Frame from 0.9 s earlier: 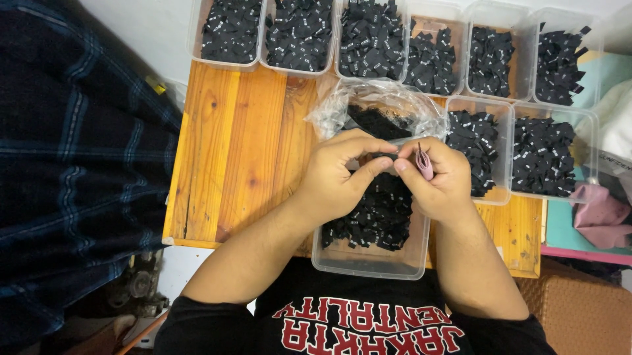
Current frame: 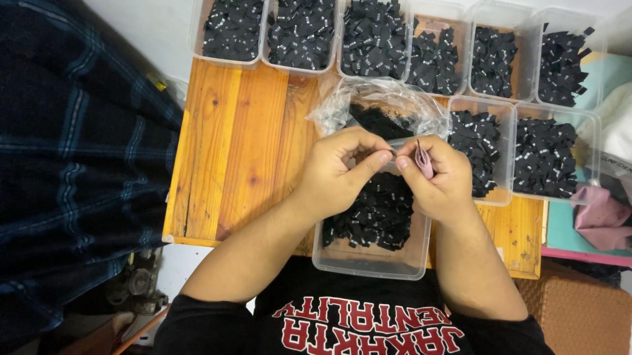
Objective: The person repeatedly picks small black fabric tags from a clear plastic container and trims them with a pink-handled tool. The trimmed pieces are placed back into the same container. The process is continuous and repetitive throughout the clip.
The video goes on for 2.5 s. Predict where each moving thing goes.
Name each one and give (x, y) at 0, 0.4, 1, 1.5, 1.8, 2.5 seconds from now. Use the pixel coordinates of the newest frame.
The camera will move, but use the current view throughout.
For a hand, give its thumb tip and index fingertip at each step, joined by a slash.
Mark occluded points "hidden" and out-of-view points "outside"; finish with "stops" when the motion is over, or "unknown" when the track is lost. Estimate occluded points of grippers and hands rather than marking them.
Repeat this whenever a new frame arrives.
pink-handled thread snips: (424, 162) (411, 160) (401, 165) (402, 164) stops
small black fabric tag: (393, 153) (378, 142) (379, 144) stops
left hand: (388, 150)/(391, 146) (374, 135)/(379, 133) (375, 141)/(380, 142) (377, 141)/(381, 142) (378, 142)/(383, 144) (382, 148)/(383, 141)
right hand: (401, 156)/(400, 154) (399, 157)/(389, 145) (382, 167)/(383, 153) (384, 167)/(385, 155) (384, 163)/(386, 155) (384, 160)/(385, 155)

